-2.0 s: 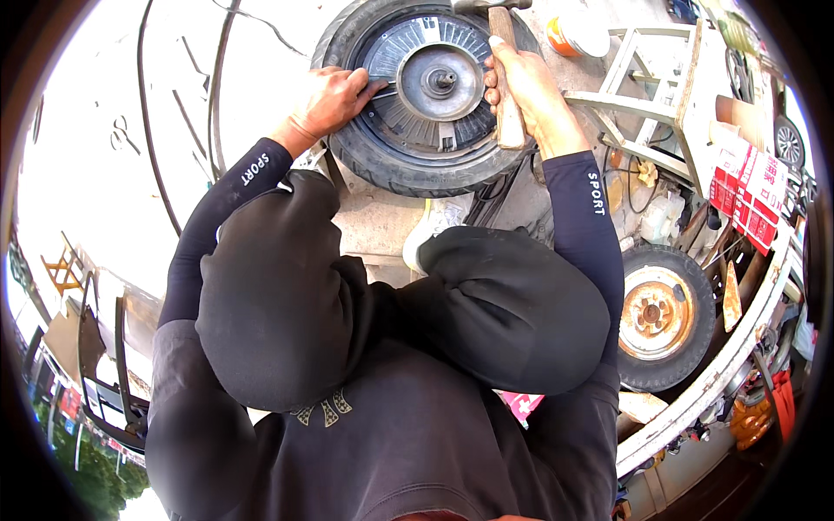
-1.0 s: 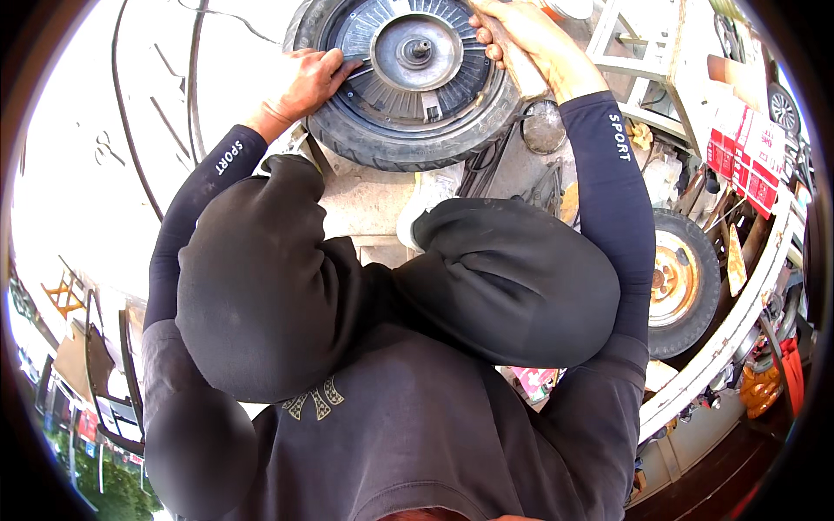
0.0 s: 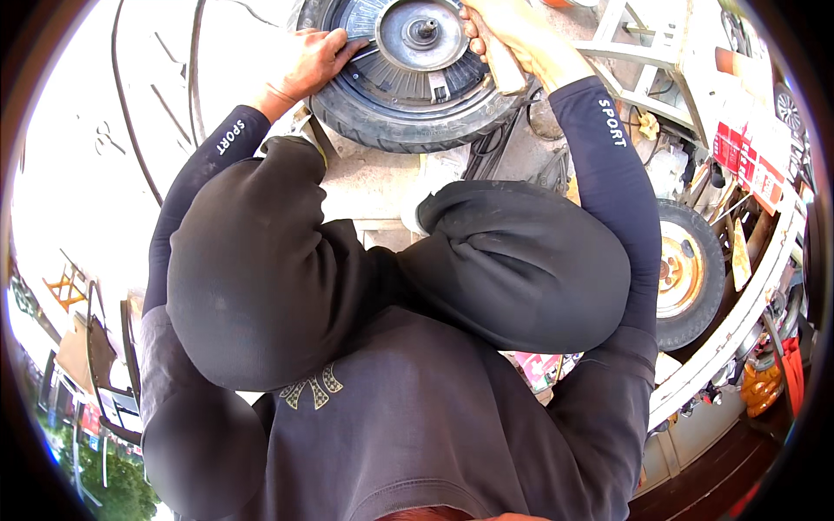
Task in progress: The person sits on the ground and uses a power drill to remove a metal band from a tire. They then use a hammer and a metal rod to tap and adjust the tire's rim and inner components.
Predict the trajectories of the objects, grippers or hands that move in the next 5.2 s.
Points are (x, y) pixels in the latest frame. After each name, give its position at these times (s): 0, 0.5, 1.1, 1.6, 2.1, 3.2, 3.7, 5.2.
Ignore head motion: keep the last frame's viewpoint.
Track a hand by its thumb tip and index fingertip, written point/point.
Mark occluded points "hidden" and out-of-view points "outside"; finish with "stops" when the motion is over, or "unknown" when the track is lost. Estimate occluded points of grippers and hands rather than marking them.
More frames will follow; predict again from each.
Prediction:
ball-peen hammer with wooden handle: (495, 42) (514, 44) (491, 20) (508, 7) (493, 5) (556, 26) hidden (518, 248)
left hand: (363, 46)/(337, 49) (366, 49)/(340, 53) (367, 55)/(342, 59) (368, 55)/(341, 60) (366, 63)/(339, 67) (299, 46)/(293, 70) (227, 295)/(237, 292) (548, 99)/(541, 108)
right hand: outside/(473, 17) outside/(481, 15) outside/(480, 18) outside/(482, 13) outside/(480, 18) (554, 24)/(558, 49) (586, 225)/(589, 230) (507, 262)/(519, 257)

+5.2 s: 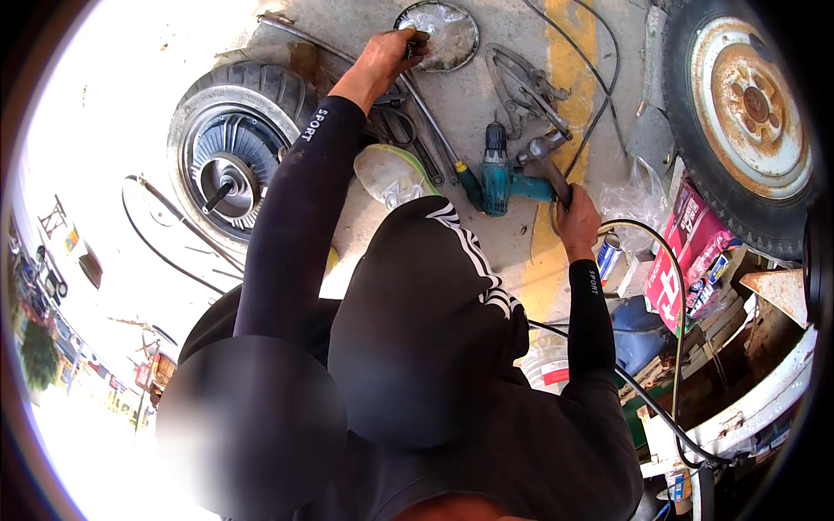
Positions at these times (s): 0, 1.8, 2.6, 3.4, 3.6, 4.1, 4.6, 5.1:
ball-peen hammer with wooden handle: (558, 182) (559, 190) hidden hidden hidden hidden hidden outside
long steel chisel rod: hidden hidden hidden hidden hidden hidden (305, 324) (148, 418)
left hand: (409, 28)/(423, 37) (237, 397)/(240, 394) (293, 342)/(293, 337) (368, 294)/(360, 294) (372, 299)/(360, 298) (368, 272)/(356, 267) (320, 322)/(314, 319) (103, 429)/(101, 425)
right hand: (560, 203)/(571, 188) (476, 168)/(483, 147) (586, 251)/(592, 251) (558, 264)/(564, 262) (547, 266)/(552, 264) (549, 267)/(551, 267) (554, 267)/(552, 266) (641, 417)/(662, 409)

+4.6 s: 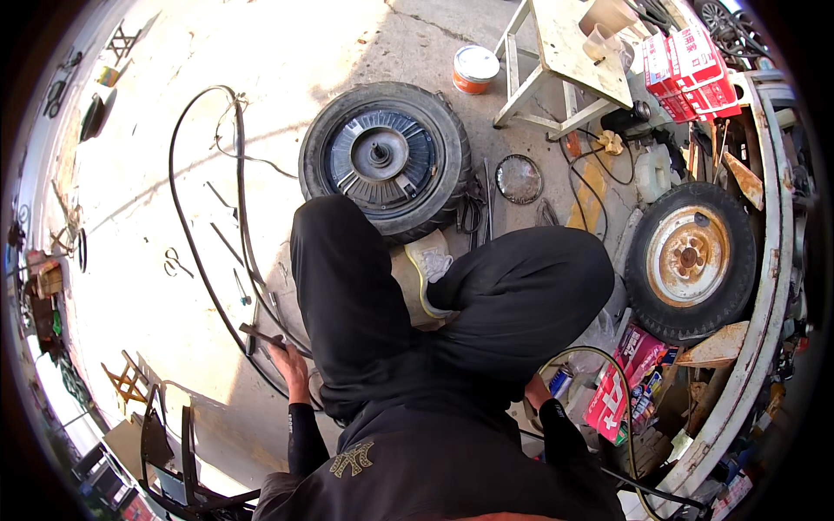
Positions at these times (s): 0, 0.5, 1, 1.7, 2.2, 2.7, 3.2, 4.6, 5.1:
ball-peen hammer with wooden handle: hidden (707, 356) (540, 296) (511, 251) (547, 258) (542, 266) (540, 261) (555, 262) (549, 263)
long steel chisel rod: (265, 337) (274, 124) (486, 233) (453, 196) (458, 187) (467, 177) (469, 156) stops
left hand: (282, 344)/(275, 339) (212, 41)/(243, 34) (467, 175)/(472, 178) (452, 183)/(446, 165) (493, 221)/(476, 217) (498, 205)/(491, 199) (516, 165)/(493, 168) (521, 172)/(496, 174) (506, 179)/(499, 171)
right hand: (519, 376)/(516, 377) (656, 331)/(665, 327) (502, 280)/(512, 270) (484, 248)/(492, 242) (512, 252)/(523, 241) (507, 268)/(516, 263) (512, 251)/(514, 259) (527, 247)/(527, 266) (537, 244)/(534, 262)

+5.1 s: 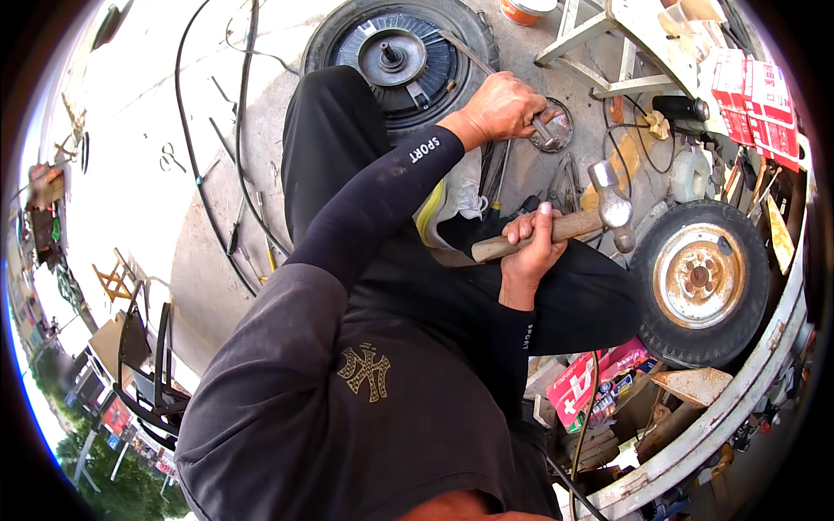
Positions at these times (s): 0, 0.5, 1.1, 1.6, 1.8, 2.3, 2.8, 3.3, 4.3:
ball-peen hammer with wooden handle: (558, 231) (544, 215) (575, 215) (557, 213) (547, 203) (584, 217) (560, 179) (586, 197) (565, 181)
long steel chisel rod: (498, 85) (502, 80) (507, 74) (508, 73) (503, 72) (502, 75) (500, 63) (503, 62) (501, 51)
left hand: (536, 120)/(530, 109) (541, 117)/(531, 108) (551, 108)/(526, 103) (547, 101)/(528, 95) (541, 106)/(522, 100) (544, 111)/(522, 104) (544, 105)/(534, 100) (549, 97)/(537, 94) (543, 83)/(536, 81)
right hand: (551, 202)/(542, 221) (535, 196)/(531, 216) (552, 186)/(547, 205) (550, 186)/(544, 203) (531, 179)/(531, 200) (580, 189)/(569, 213) (552, 149)/(553, 172) (586, 170)/(576, 191) (563, 152)/(560, 173)

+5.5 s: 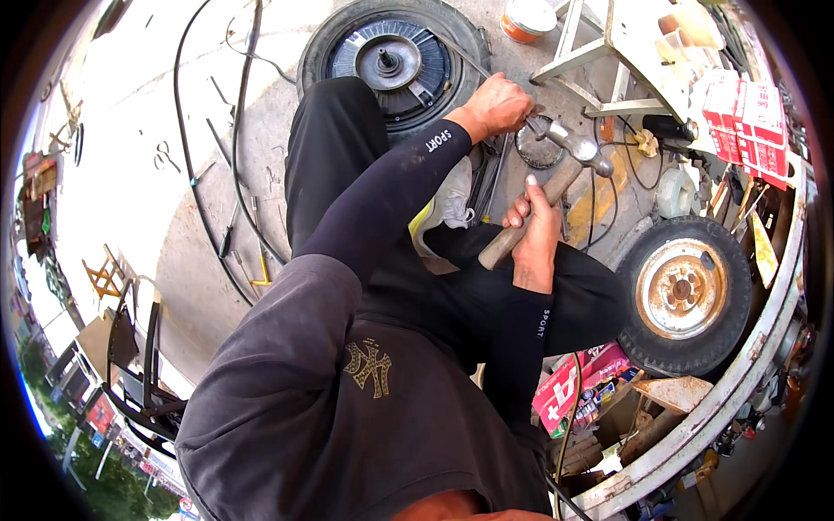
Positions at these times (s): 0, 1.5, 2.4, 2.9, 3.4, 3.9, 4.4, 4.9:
ball-peen hammer with wooden handle: (541, 202) (525, 51) (461, 86) (470, 90) (444, 87) stops
long steel chisel rod: (486, 77) (311, 72) (264, 140) stops
black motor cable with coloured wire ends: (248, 55) (248, 55) (248, 55) (245, 37) (277, 74) (245, 93) (247, 98) (262, 115)
left hand: (514, 114)/(511, 110) (328, 63)/(311, 75) (248, 65)/(227, 67) (237, 13)/(249, 20) (257, 113)/(262, 89) (201, 93)/(214, 88) (214, 113)/(239, 101) (195, 127)/(200, 124)
right hand: (538, 177)/(532, 195) (493, 53)/(506, 50) (462, 105)/(492, 87) (447, 111)/(482, 84) (277, 31)/(269, 38) (324, 68)/(312, 70) (249, 79)/(259, 77) (312, 63)/(305, 71)

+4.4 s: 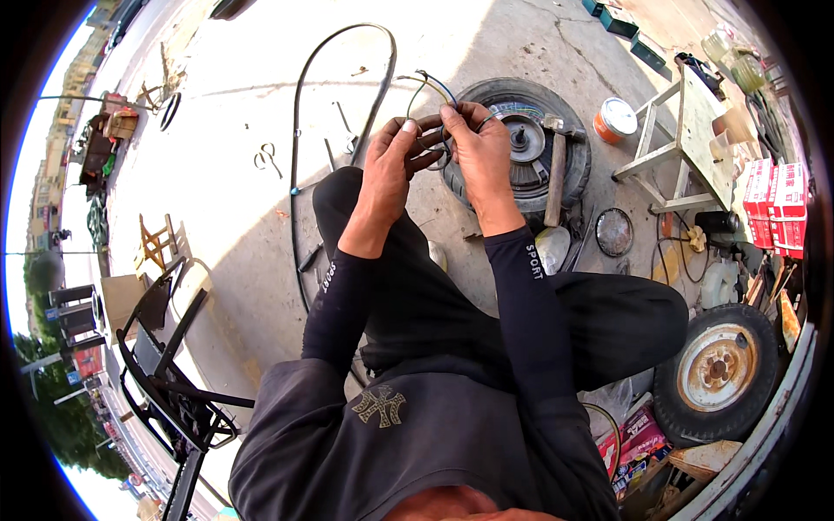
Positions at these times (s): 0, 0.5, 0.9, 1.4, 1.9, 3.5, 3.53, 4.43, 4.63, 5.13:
ball-peen hammer with wooden handle: (556, 169) (556, 169) (556, 169) (556, 169) (567, 180) (619, 248) (618, 249) (625, 269) (630, 269) (629, 280)
long steel chisel rod: (392, 173) (392, 173) (392, 173) (392, 173) (391, 174) (528, 190) (527, 191) (599, 187) (595, 182) (600, 170)
black motor cable with coloured wire ends: (430, 124) (428, 145) (429, 141) (351, 91) (384, 94) stops
left hand: (409, 121)/(427, 123) (370, 128)/(379, 127) (359, 138)/(362, 130) (267, 61)/(270, 58) (402, 199)/(389, 196) (499, 169)/(496, 187) (497, 175)/(495, 190) (604, 209)/(592, 196) (605, 209)/(599, 198) (624, 208)/(611, 190)
right hand: (445, 109)/(448, 111) (490, 118)/(481, 122) (472, 121)/(467, 123) (453, 187)/(453, 178) (566, 182)/(588, 178) (615, 219)/(611, 227) (613, 221)/(610, 229) (629, 240)/(625, 246) (634, 242)/(630, 253) (640, 256)/(638, 252)

